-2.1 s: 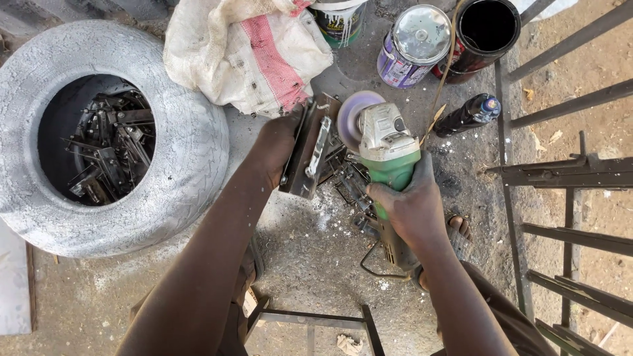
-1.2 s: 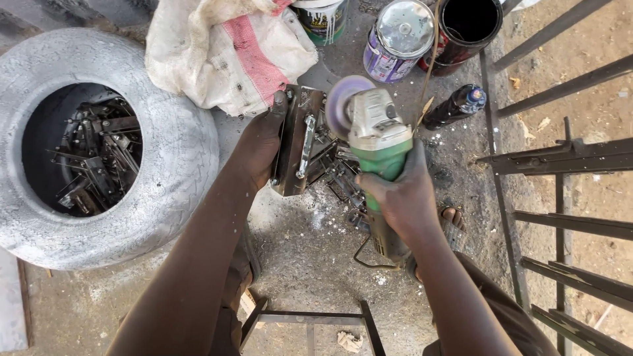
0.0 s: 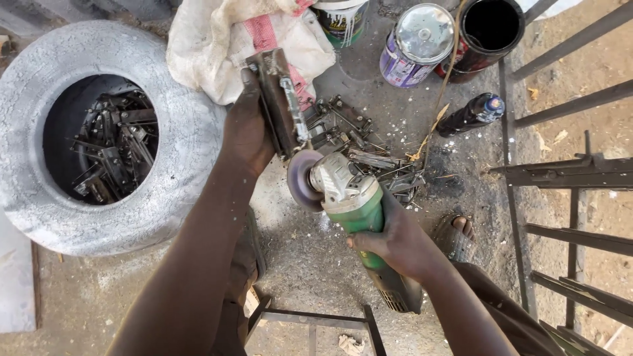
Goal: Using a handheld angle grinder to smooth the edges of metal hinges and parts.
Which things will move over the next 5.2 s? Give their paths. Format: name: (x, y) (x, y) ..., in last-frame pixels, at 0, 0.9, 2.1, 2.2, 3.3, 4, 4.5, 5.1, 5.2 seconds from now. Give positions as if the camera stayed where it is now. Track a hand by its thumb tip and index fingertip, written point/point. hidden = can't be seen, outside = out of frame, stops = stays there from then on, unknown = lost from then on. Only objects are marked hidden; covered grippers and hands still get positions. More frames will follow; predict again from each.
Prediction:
green angle grinder: (356, 210) (375, 184) (397, 169) (403, 168) (407, 160) (420, 160) (422, 162) (415, 170) (413, 171)
metal hinge: (280, 105) (288, 109) (314, 146) (319, 154) (350, 160) (343, 145) (342, 143) (339, 173) (339, 175)
left hand: (249, 76)/(276, 91) (279, 88)/(274, 87) (312, 129)/(312, 142) (322, 149)/(317, 159) (348, 163)/(345, 163) (339, 151)/(340, 148) (333, 155)/(337, 145) (329, 178)/(340, 168) (330, 181)/(340, 169)
right hand: (344, 244)/(351, 198) (362, 218)/(389, 184) (380, 199)/(407, 174) (386, 194)/(416, 171) (394, 186)/(428, 159) (394, 181)/(433, 154) (405, 186)/(442, 157) (404, 196)/(438, 162) (403, 198)/(435, 162)

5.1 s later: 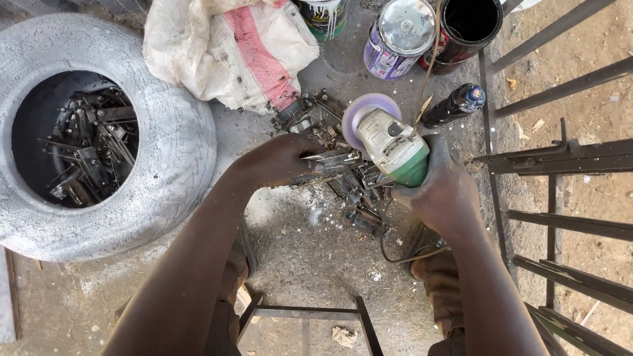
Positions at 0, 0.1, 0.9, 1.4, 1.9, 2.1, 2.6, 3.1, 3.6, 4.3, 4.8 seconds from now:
green angle grinder: (402, 160) (400, 160) (410, 153) (401, 151) (401, 155) (403, 155) (401, 154) (398, 153) (388, 157) (366, 171) (368, 172)
metal hinge: (326, 165) (327, 168) (324, 137) (326, 137) (327, 140) (328, 142) (329, 143) (324, 140) (294, 114) (280, 101) (282, 99)
left hand: (317, 170)/(327, 160) (318, 174)/(327, 161) (315, 144)/(327, 131) (325, 143)/(327, 127) (325, 145)/(327, 128) (323, 147)/(326, 129) (326, 148)/(328, 135) (324, 146)/(325, 132) (299, 103)/(294, 104) (287, 97)/(281, 100) (291, 94)/(285, 95)
right hand: (392, 186)/(423, 151) (391, 188)/(421, 151) (395, 182)/(423, 147) (391, 179)/(423, 150) (395, 180)/(424, 145) (394, 179)/(425, 143) (396, 176)/(423, 139) (390, 180)/(419, 142) (379, 188)/(405, 155) (355, 198)/(383, 167) (356, 200)/(384, 165)

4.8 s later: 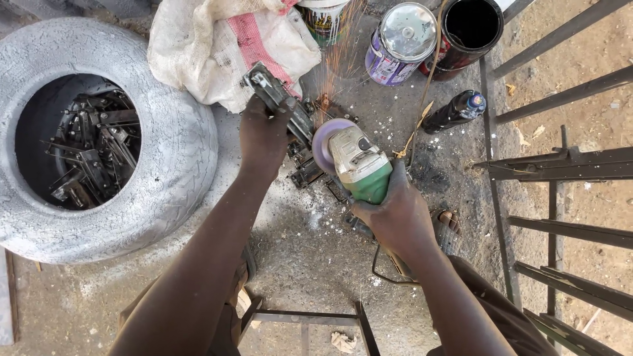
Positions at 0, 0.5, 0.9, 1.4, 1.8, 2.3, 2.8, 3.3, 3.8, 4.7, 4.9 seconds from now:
metal hinge: (282, 105) (274, 101) (271, 101) (271, 99) (267, 99) (270, 100) (271, 99) (271, 99) (272, 99) (276, 102) (278, 102)
left hand: (290, 100)/(285, 101) (285, 97)/(277, 95) (278, 95)/(273, 94) (276, 91)/(272, 92) (273, 87)/(270, 91) (275, 90)/(273, 94) (274, 87)/(271, 93) (274, 90)/(272, 93) (275, 89)/(272, 94) (283, 91)/(280, 93) (283, 93)/(280, 96)
right hand: (354, 205)/(383, 170) (354, 207)/(379, 173) (351, 209)/(374, 173) (354, 211)/(376, 172) (352, 213)/(373, 174) (353, 211)/(373, 172) (351, 213)/(373, 176) (350, 216)/(369, 178) (350, 214)/(372, 176) (352, 207)/(377, 172) (352, 206)/(378, 172)

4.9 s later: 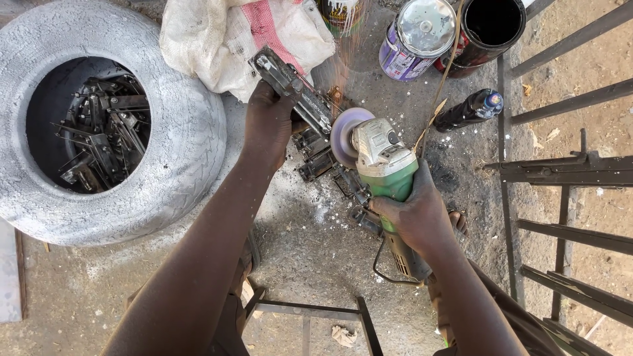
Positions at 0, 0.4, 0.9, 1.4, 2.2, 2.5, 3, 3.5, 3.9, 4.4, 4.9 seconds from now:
green angle grinder: (389, 175) (389, 176) (390, 175) (386, 178) (390, 176) (393, 174) (367, 185) (395, 172) (410, 162) (477, 175) (550, 212)
metal hinge: (293, 92) (294, 92) (296, 95) (291, 94) (293, 94) (306, 104) (287, 89) (284, 105) (103, 69) (128, 105) (128, 105)
metal hinge: (368, 221) (368, 221) (368, 221) (368, 221) (368, 221) (368, 221) (368, 221) (368, 221) (368, 221) (368, 221) (380, 217)
left hand: (299, 83)/(295, 86) (301, 81)/(298, 85) (305, 88)/(301, 89) (300, 85)/(295, 88) (302, 88)/(298, 89) (319, 94)/(312, 95) (294, 80)/(290, 87) (273, 87)/(272, 88) (68, 78)/(107, 69) (296, 116)/(304, 118) (381, 232)/(384, 215)
right hand: (365, 201)/(392, 168) (363, 203)/(391, 169) (371, 202)/(398, 164) (374, 210)/(397, 170) (378, 210)/(401, 171) (384, 205)/(411, 173) (359, 216)/(383, 180) (372, 198)/(406, 170) (385, 180)/(411, 153) (448, 194)/(476, 163) (512, 230)/(548, 201)

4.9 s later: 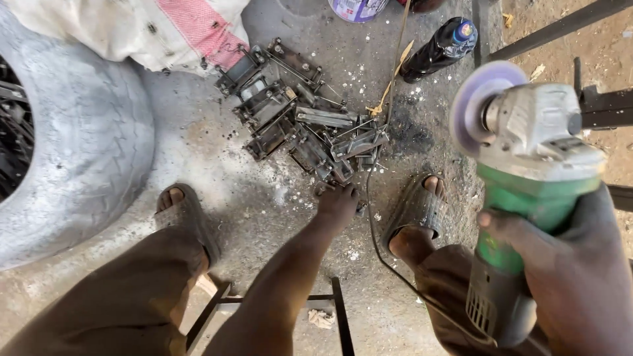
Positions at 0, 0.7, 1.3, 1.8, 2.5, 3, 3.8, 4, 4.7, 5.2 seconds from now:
green angle grinder: (534, 188) (459, 161) (296, 162) (282, 177) (271, 182) (272, 184) (277, 179) (278, 181) (301, 138) (270, 169)
metal hinge: (339, 198) (296, 225) outside outside outside outside outside outside (136, 158) (65, 152)
left hand: (347, 210)/(349, 191) (303, 210)/(297, 224) (25, 94)/(92, 107) (90, 62)/(136, 73) (87, 36)/(154, 76) (119, 48)/(167, 68) (130, 56)/(179, 78) (113, 52)/(179, 80) (189, 87)/(218, 94) (144, 88)/(182, 101)
right hand: (483, 217)/(531, 171) (406, 195)/(464, 133) (244, 201)/(297, 149) (251, 215)/(276, 156) (246, 229)/(264, 165) (253, 227)/(269, 167) (254, 218)/(273, 160) (254, 226)/(270, 161) (263, 180)/(312, 119) (249, 219)/(278, 156)

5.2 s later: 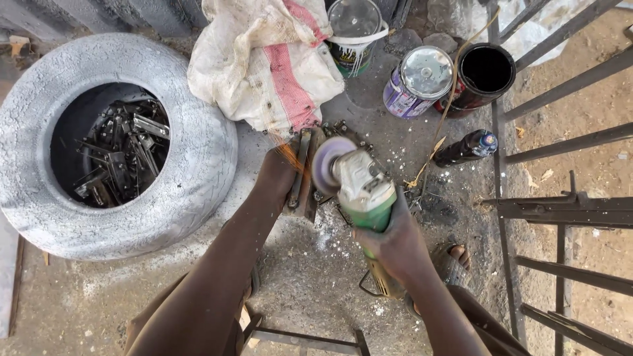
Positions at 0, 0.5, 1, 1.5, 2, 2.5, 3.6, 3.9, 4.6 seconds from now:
green angle grinder: (368, 205) (371, 205) (368, 211) (373, 210) (373, 210) (374, 210) (377, 212) stops
left hand: (298, 145)/(312, 156) (302, 143)/(316, 155) (297, 138)/(313, 151) (304, 136)/(318, 150) (306, 132)/(320, 149) (296, 131)/(312, 147) (304, 121)/(316, 140) (300, 122)/(312, 139) (303, 120)/(308, 148)
right hand: (350, 234)/(372, 198) (354, 238)/(369, 197) (353, 243)/(365, 201) (357, 238)/(371, 198) (358, 237)/(372, 196) (357, 239)/(373, 197) (361, 243)/(370, 205) (361, 247)/(370, 211) (366, 238)/(372, 204)

